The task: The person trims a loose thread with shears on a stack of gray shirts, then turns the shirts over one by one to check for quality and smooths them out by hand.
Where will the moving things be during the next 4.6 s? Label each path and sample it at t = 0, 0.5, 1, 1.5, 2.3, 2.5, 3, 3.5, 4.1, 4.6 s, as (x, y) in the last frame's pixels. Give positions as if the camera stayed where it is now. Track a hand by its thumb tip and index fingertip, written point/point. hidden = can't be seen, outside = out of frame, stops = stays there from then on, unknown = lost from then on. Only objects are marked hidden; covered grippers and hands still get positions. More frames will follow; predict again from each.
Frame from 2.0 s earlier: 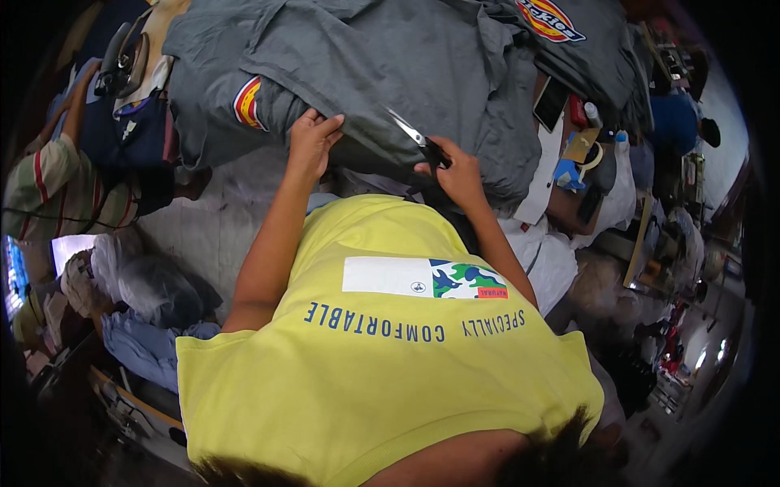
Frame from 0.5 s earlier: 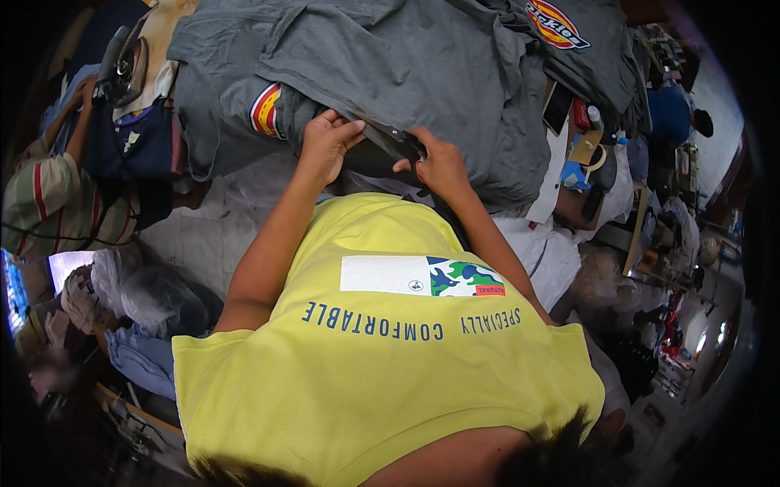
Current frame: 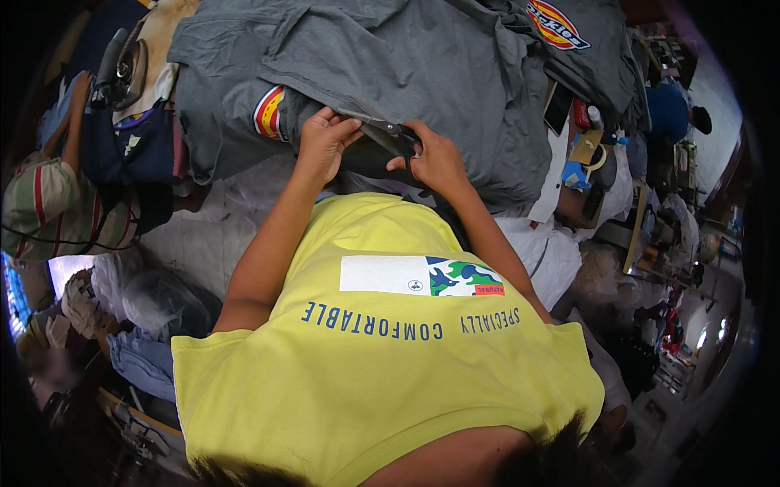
black-handled shears: (392, 128) (389, 124) (389, 122) (384, 121) (368, 104) (368, 105) (357, 99) (348, 93) (342, 88) (336, 83)
gray Dickies T-shirt: (402, 63) (401, 61) (402, 60) (401, 57) (389, 52) (387, 51) (381, 46) (378, 45) (376, 43) (375, 37)
left hand: (356, 120)/(355, 107) (351, 116)/(349, 103) (341, 108)/(338, 96) (334, 103)/(331, 89) (326, 95)/(320, 78) (325, 93)/(319, 77) (313, 90)/(310, 75) (308, 88)/(304, 74) (300, 84)/(293, 68) (295, 81)/(289, 65)
right hand: (391, 166)/(409, 130) (393, 158)/(406, 124) (396, 153)/(409, 128) (388, 151)/(403, 123) (377, 137)/(389, 108) (381, 134)/(388, 113) (364, 131)/(379, 102) (354, 128)/(371, 93) (349, 120)/(364, 89) (347, 115)/(357, 85)

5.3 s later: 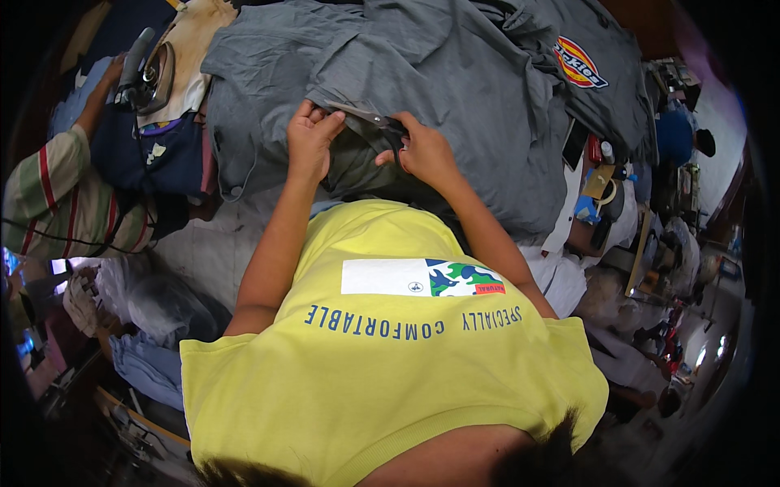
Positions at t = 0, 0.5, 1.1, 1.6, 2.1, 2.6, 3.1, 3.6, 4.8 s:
black-handled shears: (379, 121) (519, 226) (576, 232) (554, 206) (557, 198) (556, 197) (554, 197) (555, 196) (510, 142)
gray Dickies T-shirt: (427, 80) (436, 111) (465, 124) (447, 109) (443, 107) (448, 109) (435, 102) (436, 106) (459, 98)
left hand: (339, 112)/(330, 95) (300, 105)/(299, 80) (308, 106)/(298, 105) (386, 134)/(386, 120) (581, 435)/(600, 420) (592, 442)/(596, 424) unknown
right hand: (385, 154)/(400, 128) (500, 219)/(514, 219) (562, 234)/(566, 231) (543, 199)/(551, 198) (544, 194)/(548, 193) (543, 193)/(547, 192) (543, 192)/(548, 190) (542, 191)/(547, 189) (502, 166)/(515, 149)

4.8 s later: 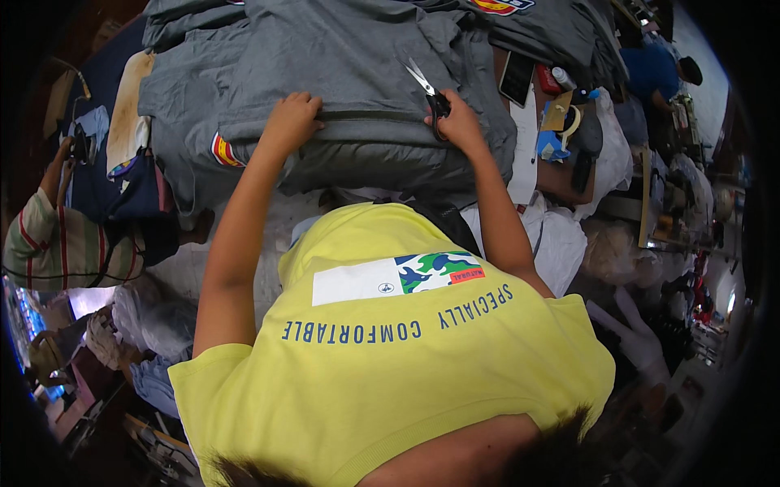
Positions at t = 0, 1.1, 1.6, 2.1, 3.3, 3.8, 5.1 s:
black-handled shears: (430, 91) (440, 135) (421, 154) (422, 161) (403, 140) (389, 125) (384, 117)
gray Dickies T-shirt: (353, 63) (372, 83) (380, 83) (378, 80) (368, 69) (367, 66) (365, 60)
left hand: (319, 121)/(315, 110) (372, 143)/(371, 140) (379, 141)/(377, 130) (374, 133)/(372, 124) (363, 120)/(361, 113) (358, 118)/(356, 109) (350, 112)/(349, 104)
right hand: (426, 119)/(440, 97) (428, 159)/(437, 129) (418, 185)/(429, 151) (415, 190)/(430, 156) (405, 175)/(418, 146) (391, 170)/(409, 131) (387, 162)/(403, 124)

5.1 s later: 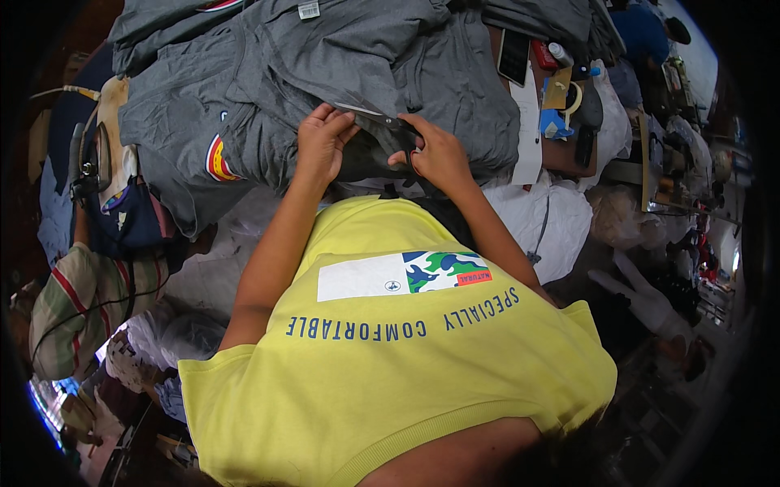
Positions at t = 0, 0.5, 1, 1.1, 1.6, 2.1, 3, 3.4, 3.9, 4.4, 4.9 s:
black-handled shears: (390, 121) (390, 123) (380, 119) (377, 117) (389, 108) (413, 124) (519, 125) (528, 133) stops
gray Dickies T-shirt: (360, 58) (361, 58) (362, 59) (361, 59) (361, 64) (369, 75) (382, 83) (399, 83) (396, 37) (372, 83) (373, 151)
left hand: (348, 113)/(346, 104) (352, 115)/(349, 104) (353, 119)/(351, 108) (353, 120)/(351, 108) (361, 127)/(355, 121) (380, 130)/(378, 118) (448, 187)/(476, 168) (435, 143)/(428, 140) (432, 121)/(436, 95) (334, 147)/(328, 107) (346, 181)/(343, 144)
right hand: (393, 161)/(405, 119) (394, 154)/(406, 124) (385, 158)/(399, 118) (387, 150)/(398, 117) (376, 148)/(399, 107) (403, 153)/(409, 125) (521, 130)/(525, 126) (430, 175)/(422, 164) (464, 26)/(457, 15) (464, 123)/(465, 116) (489, 194)/(479, 181)

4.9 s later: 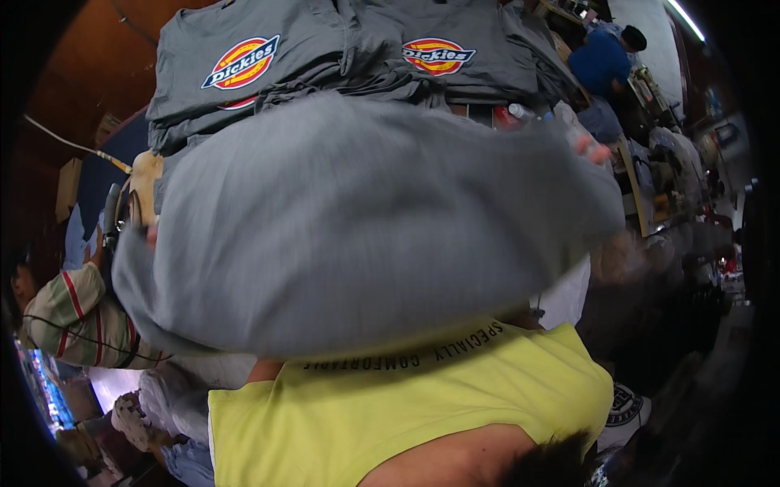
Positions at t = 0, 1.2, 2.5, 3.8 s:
gray Dickies T-shirt: (360, 225) (384, 268) (379, 177) (415, 166)
left hand: (338, 249)/(334, 220) (155, 281)/(85, 195) (311, 247)/(311, 238) (358, 161)/(355, 157)
right hand: (469, 254)/(459, 245) (613, 108)/(602, 97) (423, 163)/(419, 164) (488, 173)/(492, 170)

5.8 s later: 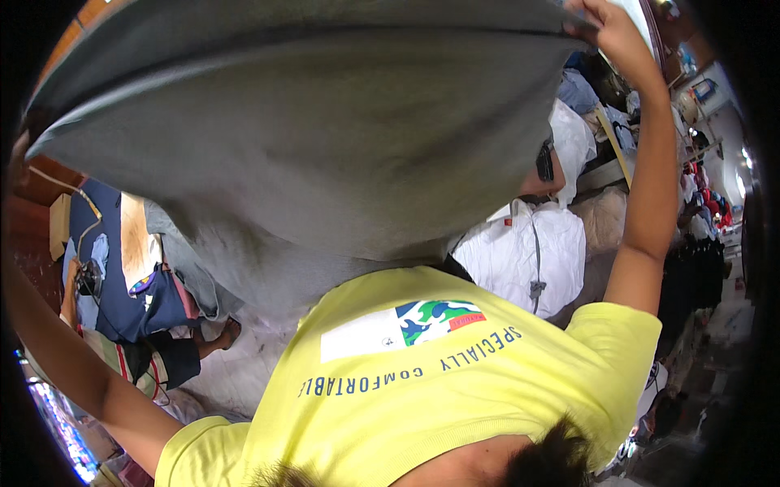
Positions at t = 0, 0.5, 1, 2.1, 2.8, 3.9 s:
gray Dickies T-shirt: (335, 134) (319, 126) (115, 115) (347, 192) stops
left hand: (66, 99)/(67, 80) (91, 45)/(96, 27) (76, 171)/(70, 175) (255, 265)/(246, 257) (247, 269)/(236, 257) (290, 262)/(273, 253)
right hand: (569, 27)/(573, 24) outside (585, 14)/(564, 5) (489, 192)/(488, 180) (483, 201)/(488, 186) (482, 200)/(487, 185)

